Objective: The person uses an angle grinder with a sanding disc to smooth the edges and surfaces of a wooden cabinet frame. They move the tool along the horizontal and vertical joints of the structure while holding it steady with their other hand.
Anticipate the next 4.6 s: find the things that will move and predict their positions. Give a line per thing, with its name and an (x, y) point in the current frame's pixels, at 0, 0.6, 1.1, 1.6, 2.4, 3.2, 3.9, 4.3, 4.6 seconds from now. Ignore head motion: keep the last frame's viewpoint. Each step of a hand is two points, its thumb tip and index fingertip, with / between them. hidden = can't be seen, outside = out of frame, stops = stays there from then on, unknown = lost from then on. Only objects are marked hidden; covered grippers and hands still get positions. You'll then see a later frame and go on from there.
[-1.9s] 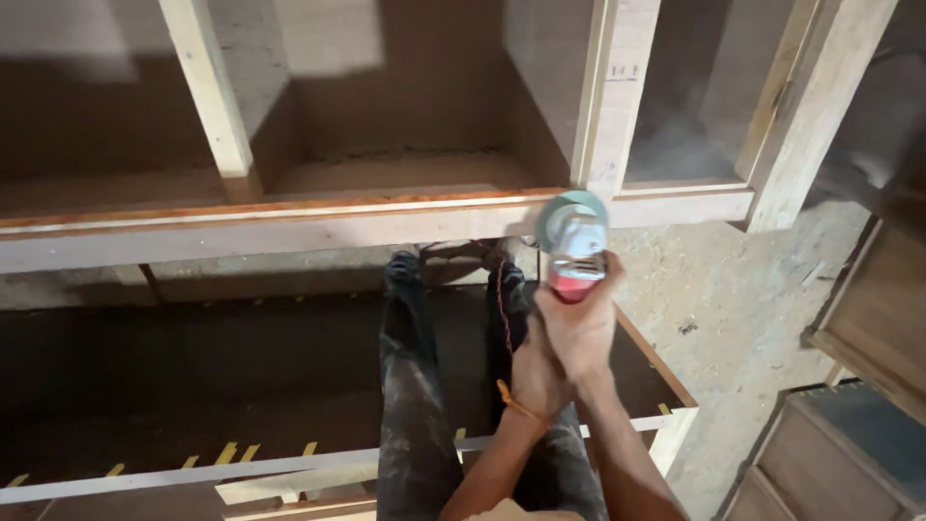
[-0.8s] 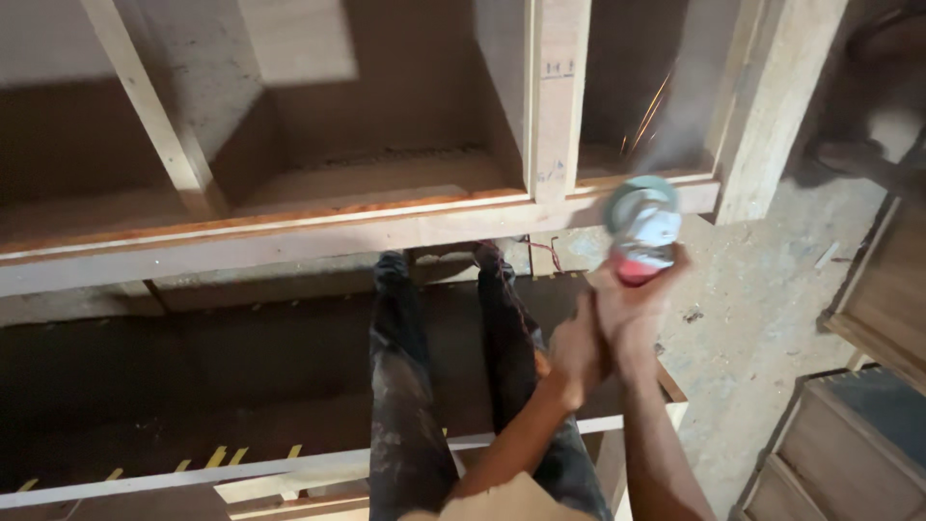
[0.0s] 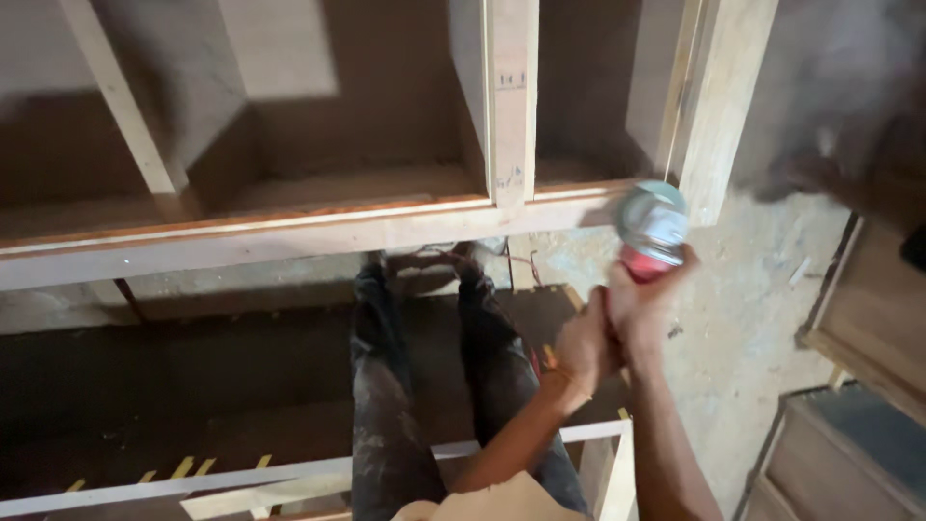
red and silver angle grinder: (650, 252) (760, 277) (604, 192) outside outside outside outside outside outside
red twisted power cord: (530, 347) (520, 386) (642, 319) (668, 218) (655, 174) (690, 99) (780, 159) (781, 33) (771, 142)
left hand: (625, 336)/(603, 298) (476, 351)/(468, 354) (616, 327)/(614, 316) (651, 252)/(640, 252) (629, 218)/(621, 222) (649, 167)/(644, 150) (728, 201)/(734, 170) (761, 148)/(749, 104) (742, 211)/(736, 181)
right hand: (620, 261)/(683, 238) (753, 281)/(781, 239) (598, 217)/(606, 146) outside outside outside (593, 28)/outside outside outside

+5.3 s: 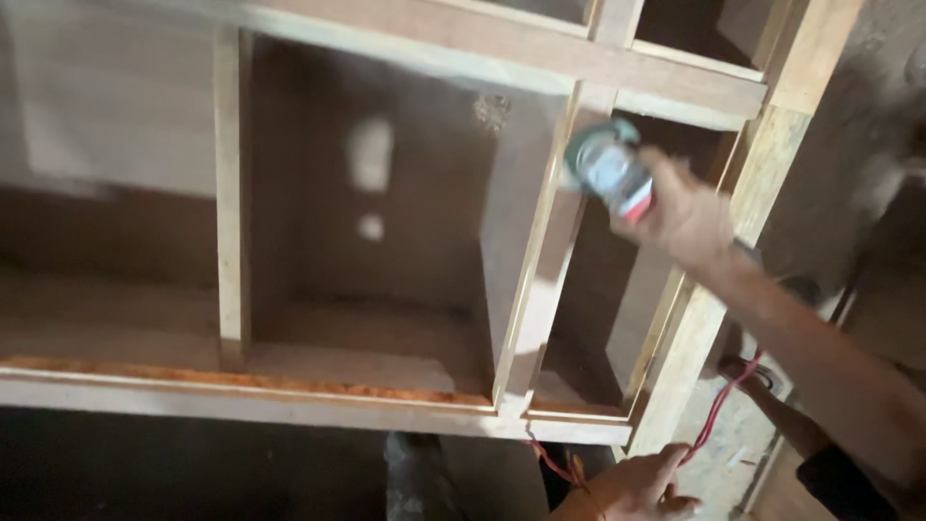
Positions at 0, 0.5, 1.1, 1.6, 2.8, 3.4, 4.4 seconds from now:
red and silver angle grinder: (631, 194) (740, 180) (683, 174) (613, 113) (813, 123) (649, 142) (635, 156)
red twisted power cord: (713, 415) (600, 419) (573, 389) (565, 335) (693, 341) (724, 326) (713, 334)
left hand: (695, 511)/(685, 459) (574, 177)/(559, 125) (629, 215)/(616, 185) (623, 190)/(588, 156) (580, 245)/(516, 216) (575, 244)/(540, 226) (575, 244)/(537, 229)
right hand: (616, 218)/(641, 151) (709, 179)/(766, 147) (650, 170)/(711, 158) (579, 127)/(652, 87) (756, 144)/(840, 69) (640, 164)/(650, 102) (630, 187)/(636, 128)

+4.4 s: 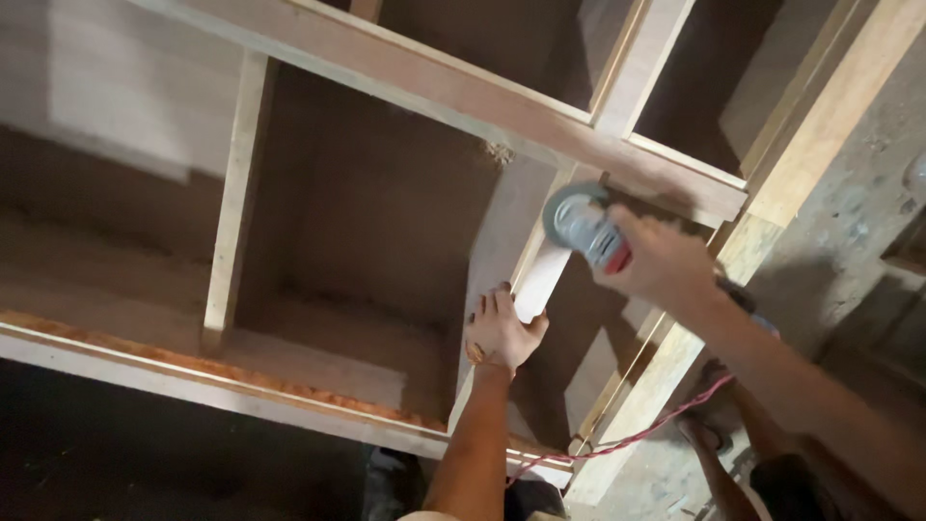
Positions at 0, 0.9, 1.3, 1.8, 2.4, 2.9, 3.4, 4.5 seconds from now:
red and silver angle grinder: (608, 247) (617, 257) (685, 199) (638, 214) (629, 220) (657, 175) (659, 169) (649, 194)
red twisted power cord: (637, 436) (650, 432) (666, 419) (654, 419) (654, 413) (654, 413) (652, 402) (638, 431)
right hand: (597, 275)/(614, 221) (611, 285)/(623, 225) (658, 215)/(695, 160) (622, 233)/(650, 179) (612, 247)/(637, 186) (630, 202)/(668, 144) (639, 190)/(676, 133) (620, 218)/(660, 162)

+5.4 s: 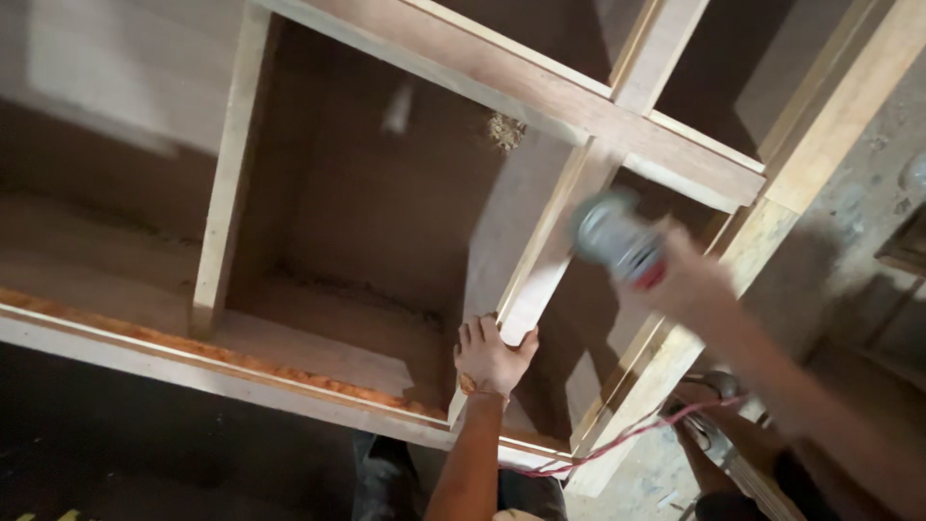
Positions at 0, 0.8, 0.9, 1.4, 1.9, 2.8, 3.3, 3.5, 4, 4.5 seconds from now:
red and silver angle grinder: (638, 260) (633, 240) (664, 215) (615, 247) (654, 213) (667, 152) (707, 374) (689, 407) (670, 380) (657, 255)
red twisted power cord: (631, 433) (628, 426) (634, 418) (633, 419) (644, 410) (631, 392) (524, 464) (519, 455) (530, 438) (542, 419)
left hand: (534, 326)/(494, 321) (536, 320)/(499, 318) (538, 324)/(498, 321) (535, 326)/(497, 322) (530, 325)/(490, 319) (525, 319)/(490, 314) (602, 201)/(579, 135) (614, 169)/(617, 105) (597, 156)/(611, 97) (572, 90)/(580, 33)
right hand: (618, 279)/(650, 232) (615, 257)/(648, 211) (638, 235)/(677, 188) (601, 269)/(634, 215) (627, 235)/(669, 178) (635, 169)/(689, 127) (676, 360)/(736, 345) (661, 399)/(706, 395) (642, 365)/(686, 361) (627, 242)/(675, 249)

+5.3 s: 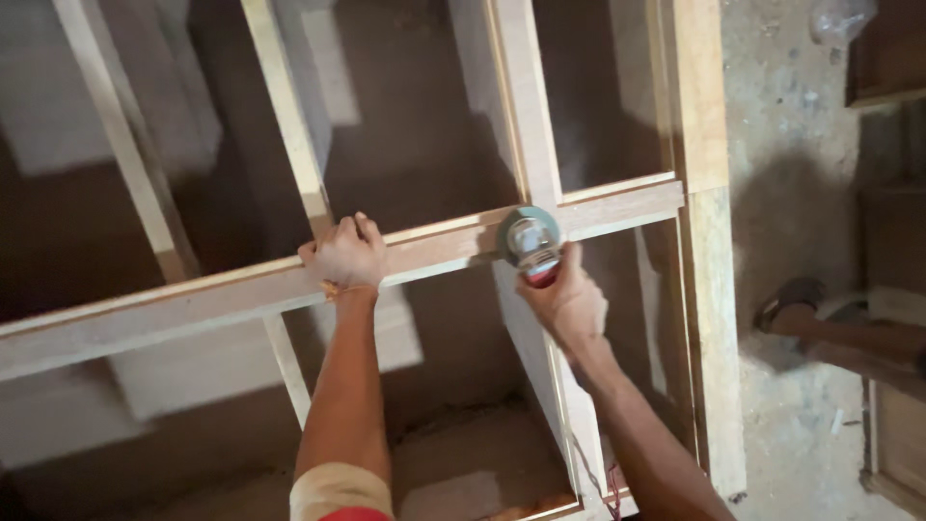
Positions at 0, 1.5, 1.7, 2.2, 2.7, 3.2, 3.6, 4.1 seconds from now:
red and silver angle grinder: (538, 263) (659, 244) (656, 240) (676, 242) (663, 236) (662, 241) (689, 248) (683, 256)
red twisted power cord: (608, 495) (628, 449) (625, 442) (632, 436) (658, 431) (656, 432) (702, 447) (656, 438)
left hand: (358, 213)/(359, 234) (358, 211)/(355, 222) (356, 212)/(354, 223) (359, 215)/(359, 225) (359, 215)/(359, 229) (354, 227)/(353, 237) (351, 238)/(346, 258) (352, 242)/(345, 256)
right hand: (518, 282)/(560, 253) (630, 242)/(677, 238) (624, 239)/(671, 233) (640, 241)/(686, 241) (634, 242)/(684, 231) (638, 239)/(683, 239) (675, 239)/(687, 245) (663, 246)/(698, 257)

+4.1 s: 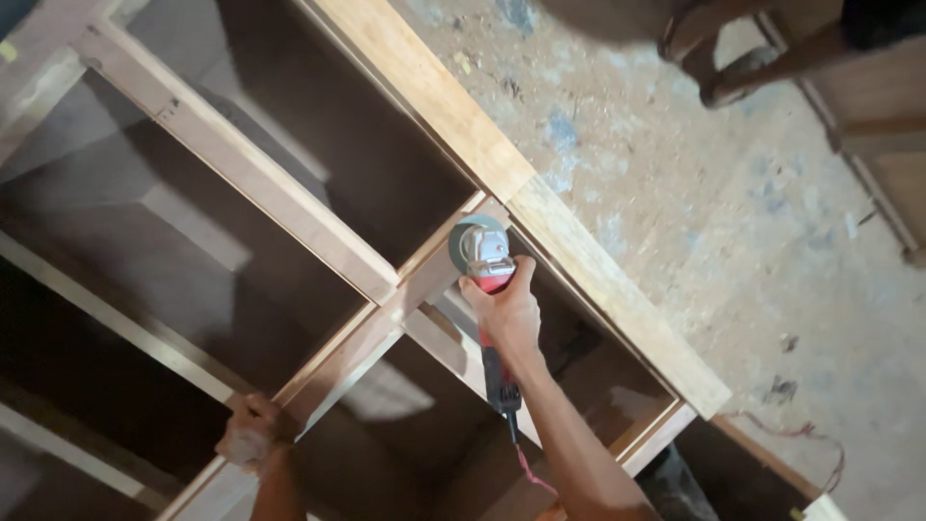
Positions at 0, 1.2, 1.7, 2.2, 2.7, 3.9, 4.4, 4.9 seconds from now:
red and silver angle grinder: (492, 274) (487, 275) (498, 266) (456, 314) (435, 331) (398, 337) (333, 437) (420, 341)
red twisted power cord: (527, 469) (540, 464) (549, 452) (537, 489) (499, 508) outside outside outside
left hand: (250, 397)/(258, 407) (255, 400)/(261, 408) (249, 396)/(256, 406) (247, 392)/(255, 402) (230, 399)/(239, 404) (195, 457)/(207, 460) (188, 466)/(201, 466) (190, 465)/(203, 465)
right hand: (462, 281)/(511, 261) (460, 284)/(505, 264) (472, 278)/(518, 259) (435, 328)/(474, 298) (411, 346)/(449, 312) (391, 362)/(412, 317) (329, 456)/(342, 416) (406, 362)/(437, 329)

